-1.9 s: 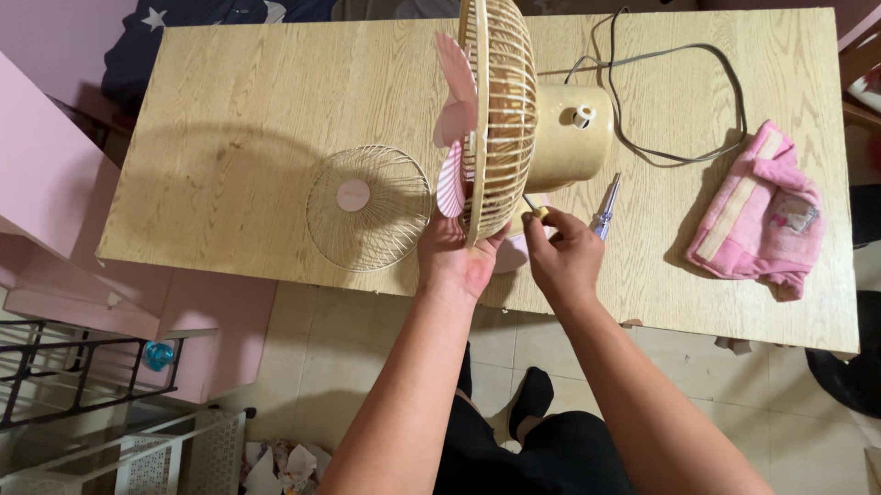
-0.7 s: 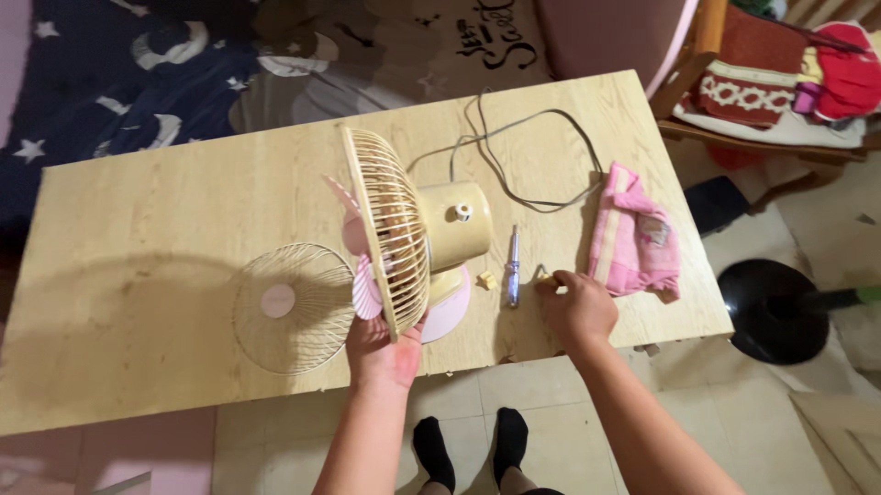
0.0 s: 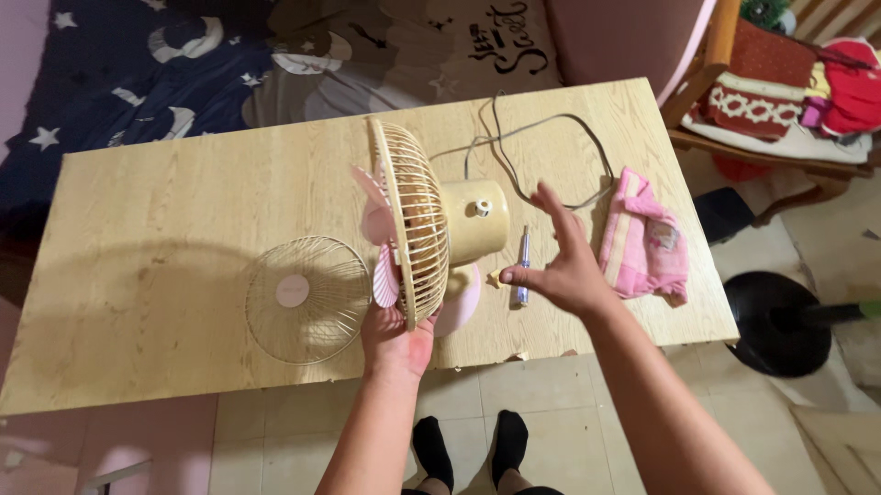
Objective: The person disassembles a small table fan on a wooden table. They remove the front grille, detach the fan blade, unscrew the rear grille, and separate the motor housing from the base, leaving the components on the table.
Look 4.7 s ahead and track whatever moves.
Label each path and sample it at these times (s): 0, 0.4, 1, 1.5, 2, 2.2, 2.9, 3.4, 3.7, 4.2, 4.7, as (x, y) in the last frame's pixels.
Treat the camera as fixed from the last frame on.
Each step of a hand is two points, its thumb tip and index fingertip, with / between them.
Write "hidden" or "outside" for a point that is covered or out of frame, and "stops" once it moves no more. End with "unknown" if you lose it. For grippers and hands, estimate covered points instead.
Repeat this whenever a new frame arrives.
cream and pink table fan: (438, 230) (446, 226) (443, 200) (452, 190) (455, 172) (457, 174) (470, 171) (476, 173) (480, 183) (477, 221) (489, 214)
left hand: (388, 270)/(400, 246) (386, 263)/(401, 245) (370, 255)/(387, 241) (445, 245)/(441, 224) (442, 249)/(443, 218) (445, 240)/(450, 224) (455, 239)/(452, 221) (427, 223)/(426, 190) (452, 247)/(454, 207) (432, 265)/(450, 240) (449, 261)/(445, 259)
right hand: (504, 283)/(545, 186) (467, 268)/(470, 180) (452, 229)/(478, 155) (463, 218)/(491, 151) (482, 171)/(506, 133) (484, 173)/(506, 136) (500, 161)/(521, 142) (509, 160)/(543, 174) (536, 194)/(542, 191) (504, 262)/(518, 157) (517, 240)/(518, 156)

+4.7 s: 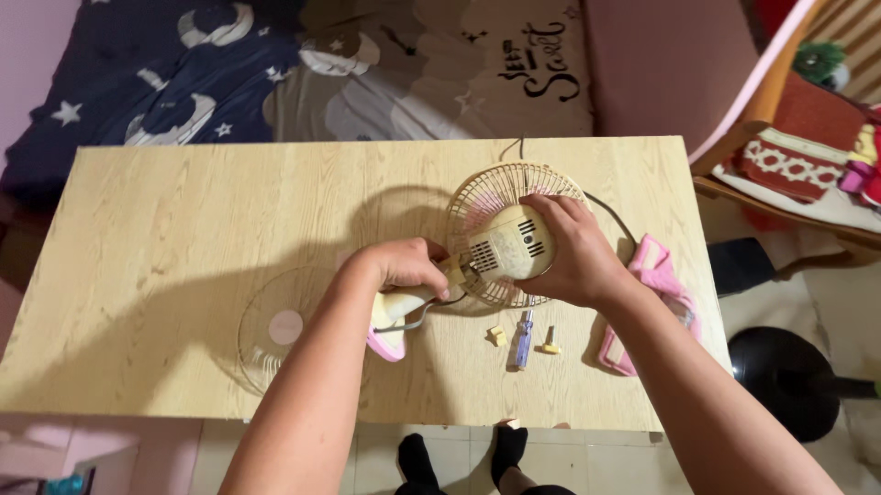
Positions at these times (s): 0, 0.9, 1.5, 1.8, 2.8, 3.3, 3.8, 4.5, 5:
cream and pink table fan: (489, 250) (489, 244) (495, 253) (509, 266) (533, 277) (530, 275) (534, 277) (530, 305) (527, 277)
blue-handled screwdriver: (524, 337) (512, 318) (471, 338) (522, 271) hidden hidden hidden hidden hidden
left hand: (442, 294)/(439, 287) (518, 345)/(496, 335) (455, 358)/(448, 343) (501, 281)/(502, 265) (544, 244)/(559, 241) (540, 246)/(544, 249) (543, 241)/(560, 250) (547, 232)/(549, 228) (523, 231)/(529, 233)
right hand: (514, 284)/(525, 196) (510, 277)/(519, 191) (516, 287)/(531, 204) (515, 300)/(531, 216) (520, 305)/(536, 222) (524, 310)/(537, 220) (524, 306)/(532, 228) (526, 295)/(530, 244) (526, 312)/(535, 220)

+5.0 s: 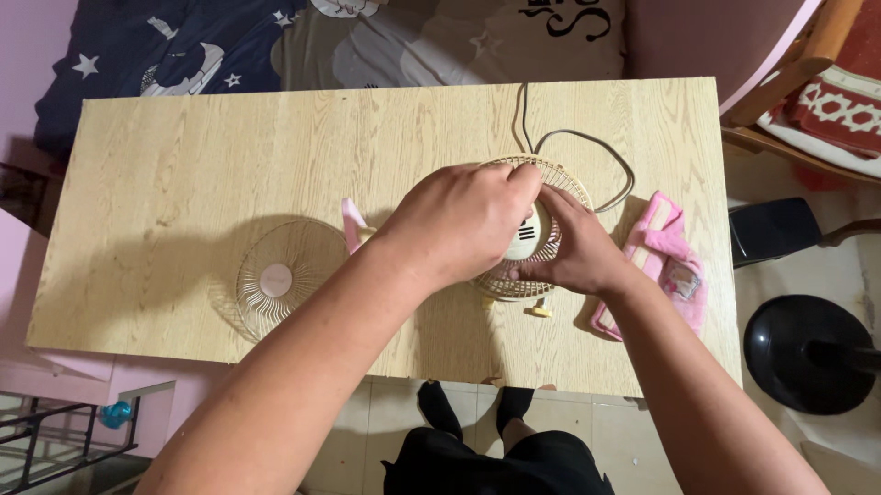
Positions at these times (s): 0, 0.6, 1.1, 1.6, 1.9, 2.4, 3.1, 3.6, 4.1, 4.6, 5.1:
left hand: (501, 191)/(510, 193) (535, 210)/(510, 202) (537, 213)/(510, 197) (529, 214)/(501, 192) (522, 194)/(513, 193) (525, 182)/(529, 178) (521, 179)/(519, 172) (505, 195)/(532, 173) (496, 188)/(511, 179) (534, 208)/(507, 191) (534, 193)/(507, 176)
right hand: (515, 277)/(531, 181) (513, 270)/(527, 182) (510, 268)/(524, 179) (509, 268)/(522, 171) (507, 265)/(524, 169) (502, 269)/(510, 179) (508, 262)/(516, 185) (511, 262)/(515, 188) (510, 257)/(509, 192) (511, 251)/(513, 192) (511, 251)/(518, 192)

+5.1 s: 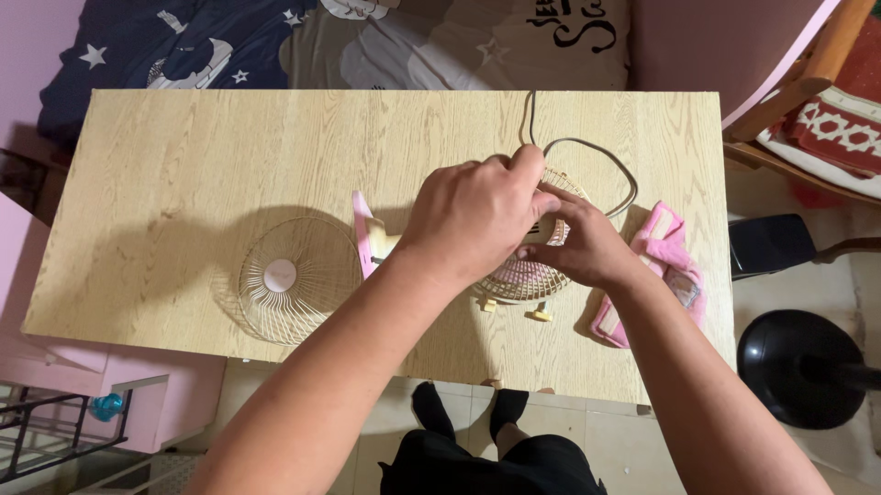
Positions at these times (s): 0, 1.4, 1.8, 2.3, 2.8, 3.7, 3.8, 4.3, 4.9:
left hand: (547, 201)/(520, 184) (525, 201)/(535, 195) (535, 195)/(531, 187) (518, 194)/(520, 191) (516, 202)/(534, 199) (523, 201)/(541, 194) (522, 199)/(536, 194) (535, 201)/(533, 189) (524, 197)/(527, 194)

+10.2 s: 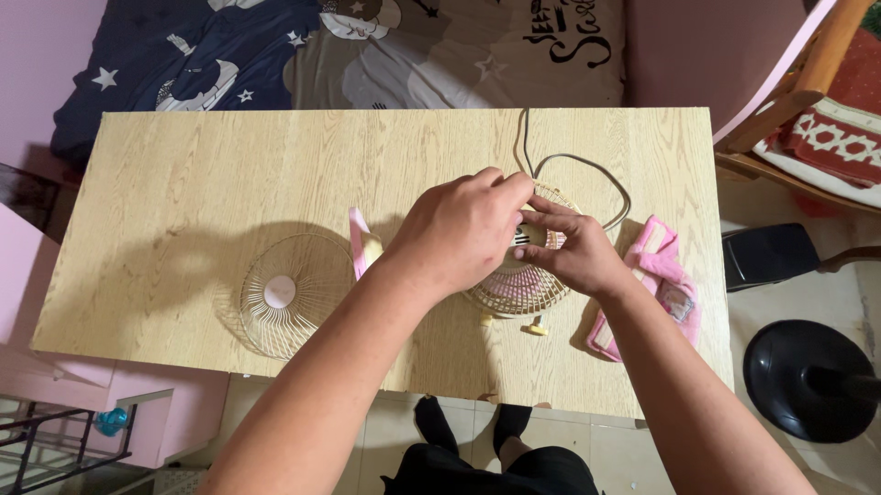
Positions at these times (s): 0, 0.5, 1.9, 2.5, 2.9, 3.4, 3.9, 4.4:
cream and pink table fan: (516, 245) (511, 246) (499, 242) (500, 242) (493, 239) (490, 239) stops
blue-handled screwdriver: hidden hidden (493, 222) (496, 219) (477, 223) (443, 266) (425, 319) (416, 303)
left hand: (513, 205)/(511, 209) (508, 209)/(499, 212) (482, 213)/(477, 213) (486, 208)/(482, 209) (468, 222)/(462, 222) (424, 266)/(419, 260) (412, 338)/(405, 338) (412, 333)/(410, 323)
right hand: (515, 256)/(517, 216) (516, 258)/(514, 216) (515, 278)/(533, 182) (509, 289)/(550, 183) (512, 269)/(532, 198) (516, 270)/(535, 192) (533, 274)/(547, 198) (540, 260)/(548, 211)

